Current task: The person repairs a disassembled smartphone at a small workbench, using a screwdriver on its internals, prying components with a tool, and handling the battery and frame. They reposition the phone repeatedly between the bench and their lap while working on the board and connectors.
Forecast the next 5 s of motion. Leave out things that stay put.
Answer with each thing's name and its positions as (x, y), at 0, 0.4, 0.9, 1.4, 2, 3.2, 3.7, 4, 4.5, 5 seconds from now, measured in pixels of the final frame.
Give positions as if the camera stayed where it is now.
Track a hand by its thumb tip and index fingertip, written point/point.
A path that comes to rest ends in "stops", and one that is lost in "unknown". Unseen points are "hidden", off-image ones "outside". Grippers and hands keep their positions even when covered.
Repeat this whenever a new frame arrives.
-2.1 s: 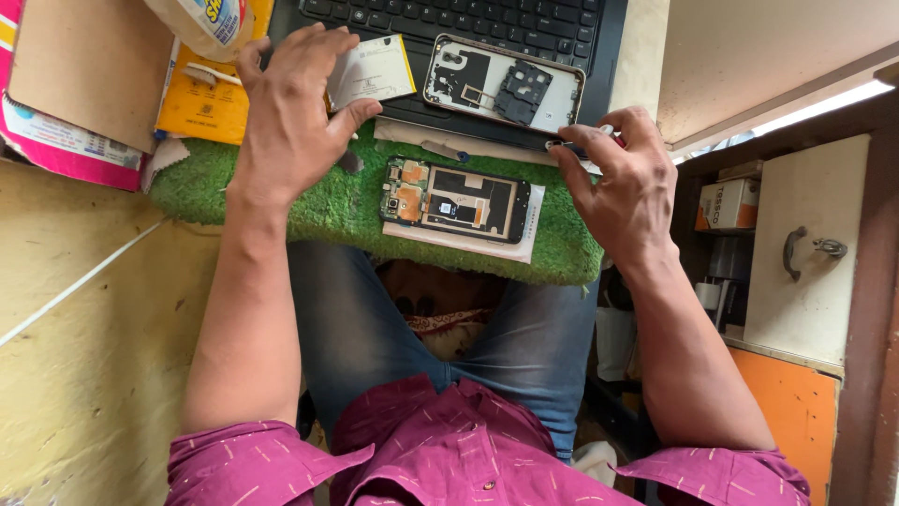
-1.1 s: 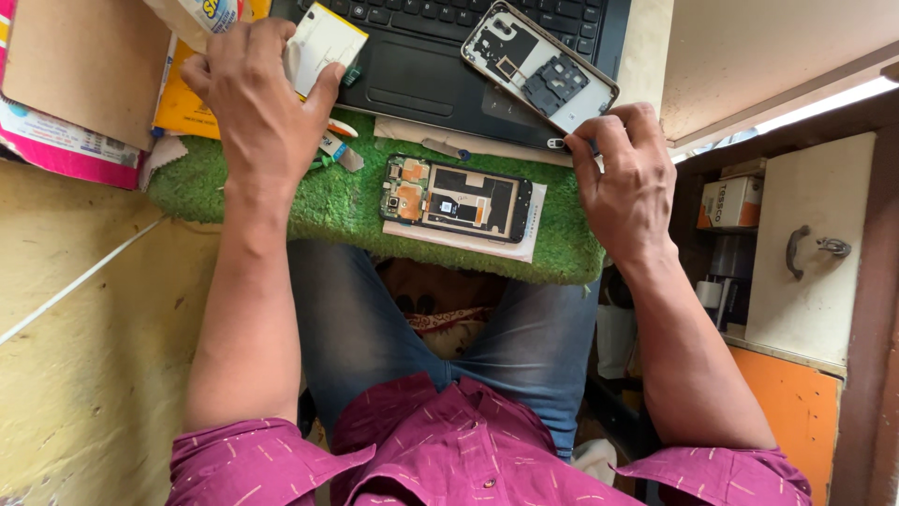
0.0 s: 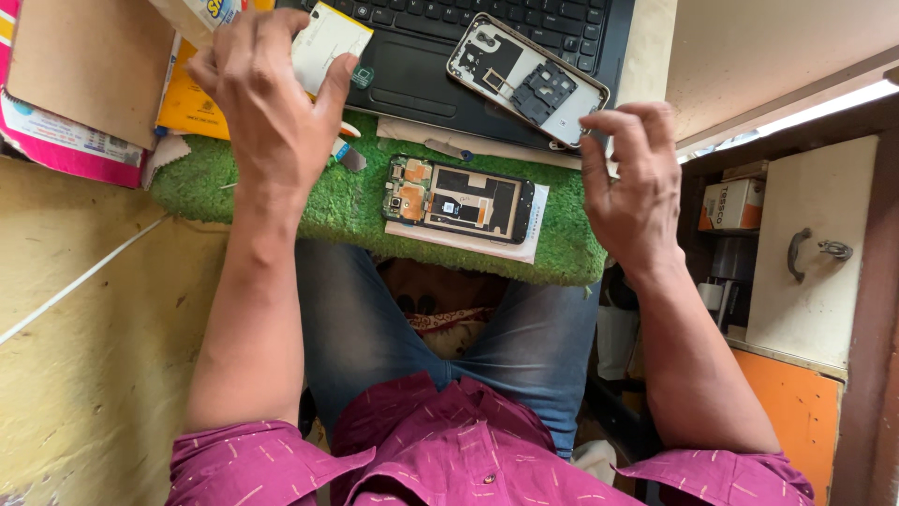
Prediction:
red and white screwdriver: hidden (605, 152) (576, 161) (543, 178) (551, 171) (556, 179) (549, 173) (574, 167) (612, 158) (606, 160)
left hand: (348, 68)/(303, 29) (493, 202)/(479, 141) (513, 249)/(517, 181) (517, 248)/(516, 181) (519, 243)/(515, 189) (528, 211)/(529, 185) (523, 204)/(527, 181) (520, 196)/(517, 184) (519, 193)/(518, 166) (519, 190)/(517, 179)
right hand: (587, 138)/(591, 128) (598, 157)/(611, 120) (560, 164)/(574, 127) (532, 180)/(536, 137) (545, 177)/(550, 132) (532, 177)/(552, 138) (536, 181)/(554, 144) (571, 172)/(588, 136) (615, 159)/(641, 122) (608, 160)/(629, 125)

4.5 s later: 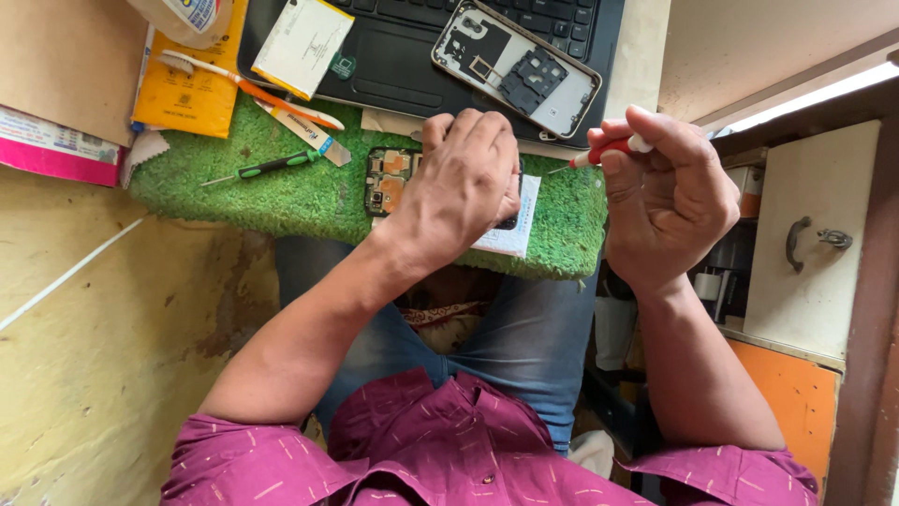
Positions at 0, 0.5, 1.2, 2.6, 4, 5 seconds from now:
red and white screwdriver: (604, 152) (598, 153) (597, 154) (553, 161) (547, 162) (526, 178)
left hand: (510, 187)/(509, 159) (510, 184)/(507, 173) (506, 195)/(501, 180) (506, 236)/(500, 168) (498, 196)/(493, 188) (499, 191)/(497, 175)
right hand: (608, 153)/(634, 114) (600, 154)/(622, 117) (595, 154)/(616, 119) (555, 161)/(568, 121) (546, 163)/(558, 127) (519, 185)/(525, 151)

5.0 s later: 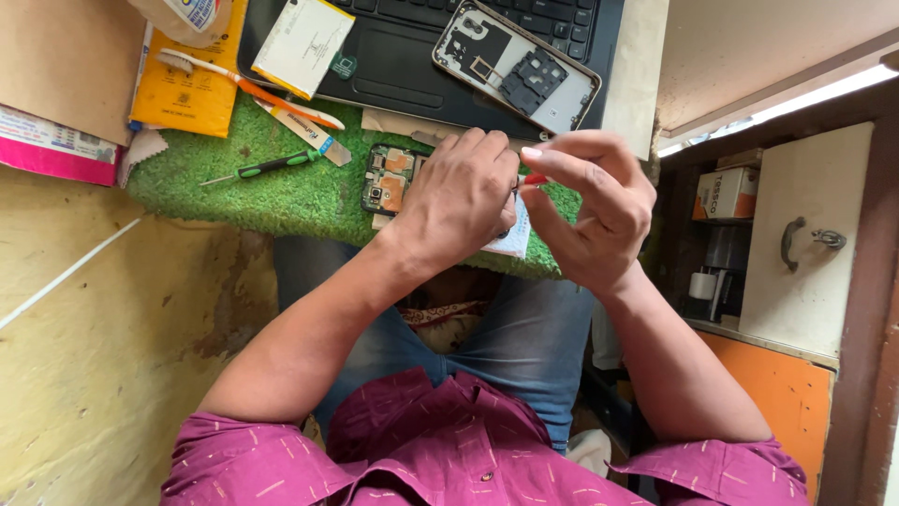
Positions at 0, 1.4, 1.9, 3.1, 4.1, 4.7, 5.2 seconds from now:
red and white screwdriver: (534, 179) (574, 163) (561, 176) (537, 199) (529, 191) (532, 221) (544, 197)
opened smartphone with exposed board: (440, 190) (444, 195) (444, 195) (440, 196) (432, 208) (435, 205) (440, 207)
left hand: (503, 191)/(502, 174) (462, 40)/(461, 38) (506, 195)/(499, 180) (508, 253)/(505, 196) (507, 218)/(510, 191) (512, 218)/(511, 204) (512, 201)/(520, 179)
right hand: (526, 185)/(533, 151) (575, 161)/(596, 124) (562, 170)/(583, 135) (517, 200)/(537, 165) (525, 202)/(531, 165) (519, 206)/(521, 170) (525, 199)/(532, 159)

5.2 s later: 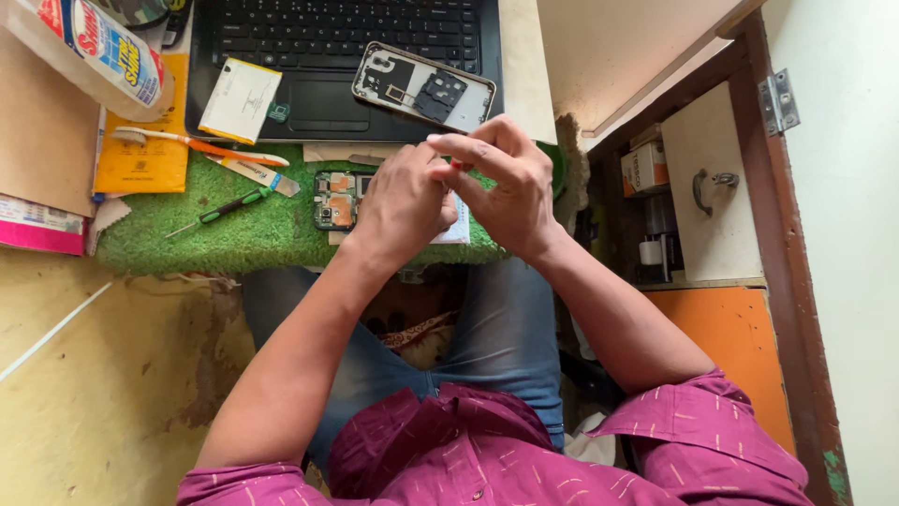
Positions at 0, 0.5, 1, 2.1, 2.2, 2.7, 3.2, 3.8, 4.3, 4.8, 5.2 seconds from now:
red and white screwdriver: (455, 164) (453, 161) (488, 143) (500, 139) (497, 141) (492, 140) (478, 147) (472, 149) (466, 149) (461, 148) (457, 144)
left hand: (443, 188)/(444, 167) (444, 186)/(442, 173) (444, 204)/(437, 189) (379, 70)/(374, 70) (377, 75)/(368, 75) (368, 73)/(359, 73) (387, 96)/(373, 99) (452, 235)/(436, 176) (454, 237)/(436, 179) (457, 232)/(437, 178) (457, 201)/(449, 177)
right hand: (442, 172)/(435, 133) (444, 165)/(442, 126) (493, 137)/(483, 108) (510, 132)/(504, 100) (506, 134)/(501, 101) (501, 133)/(496, 101) (481, 142)/(478, 109) (475, 144)/(474, 109) (463, 147)/(462, 112) (465, 139)/(450, 108) (449, 146)/(438, 111)

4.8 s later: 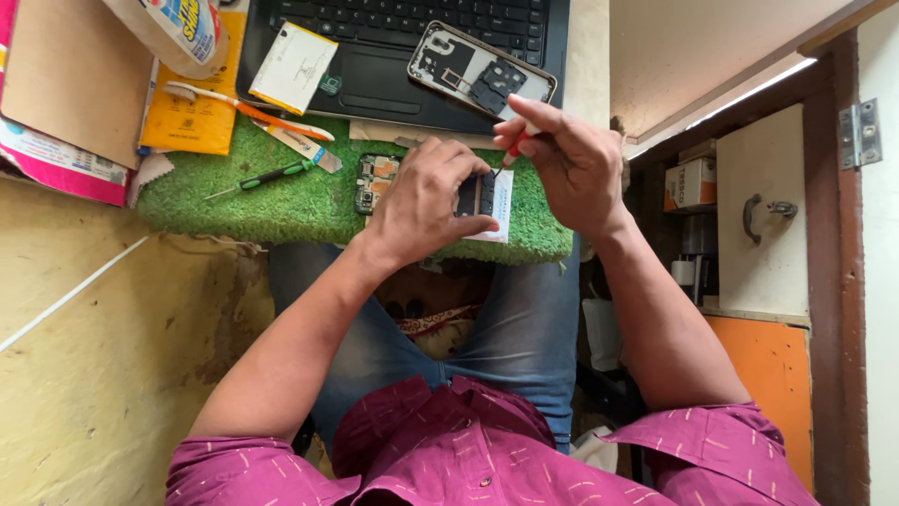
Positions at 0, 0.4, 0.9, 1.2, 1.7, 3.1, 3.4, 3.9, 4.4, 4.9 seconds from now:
red and white screwdriver: (515, 145) (512, 140) (508, 140) (511, 141) (514, 140) (563, 128) (564, 128) (537, 134) stops
left hand: (495, 231)/(482, 172) (498, 199)/(494, 172) (492, 188)/(489, 169) (487, 186)/(486, 173) (492, 174)/(489, 156) (486, 165)/(483, 156) (445, 62)/(438, 64) (457, 121)/(445, 117) (492, 209)/(481, 165) (499, 203)/(484, 163)
right hand: (521, 135)/(511, 101) (502, 141)/(497, 103) (505, 139)/(498, 98) (502, 146)/(501, 108) (505, 147)/(502, 112) (561, 115)/(578, 85) (559, 117)/(574, 89) (536, 127)/(547, 92) (526, 125)/(536, 90) (524, 126)/(534, 92)

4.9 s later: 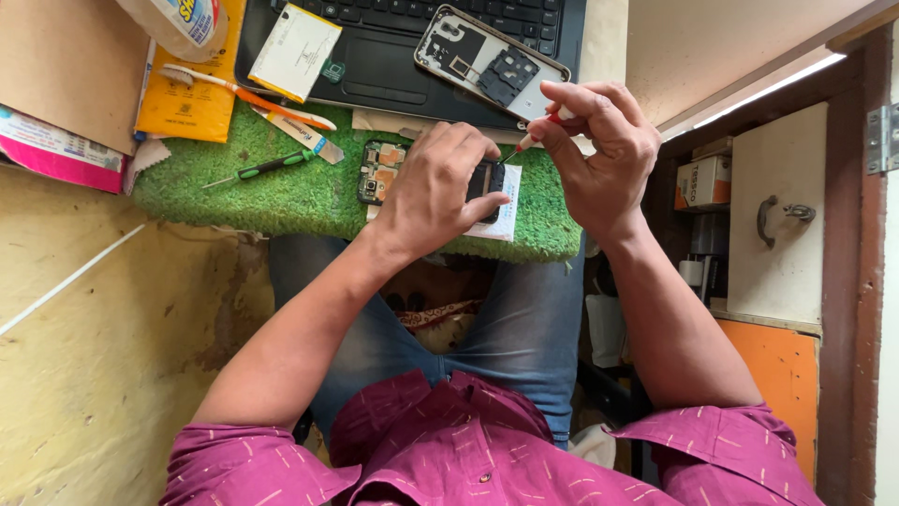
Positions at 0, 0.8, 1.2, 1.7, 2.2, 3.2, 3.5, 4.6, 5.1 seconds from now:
red and white screwdriver: (539, 129) (538, 130) (520, 128) (498, 125) (519, 118) (521, 119) (520, 126) stops
left hand: (505, 199)/(490, 157) (507, 199)/(491, 159) (506, 196)/(491, 148) (507, 198)/(491, 152) (506, 197)/(492, 156) (505, 198)/(489, 159) (504, 196)/(489, 160) (498, 163)/(494, 154) (494, 158)/(488, 152)
right hand: (534, 121)/(546, 85) (527, 120)/(543, 85) (500, 142)/(480, 113) (500, 126)/(494, 94) (510, 121)/(518, 85) (504, 124)/(517, 83) (506, 134)/(509, 86) (502, 131)/(507, 80) (518, 133)/(512, 92)

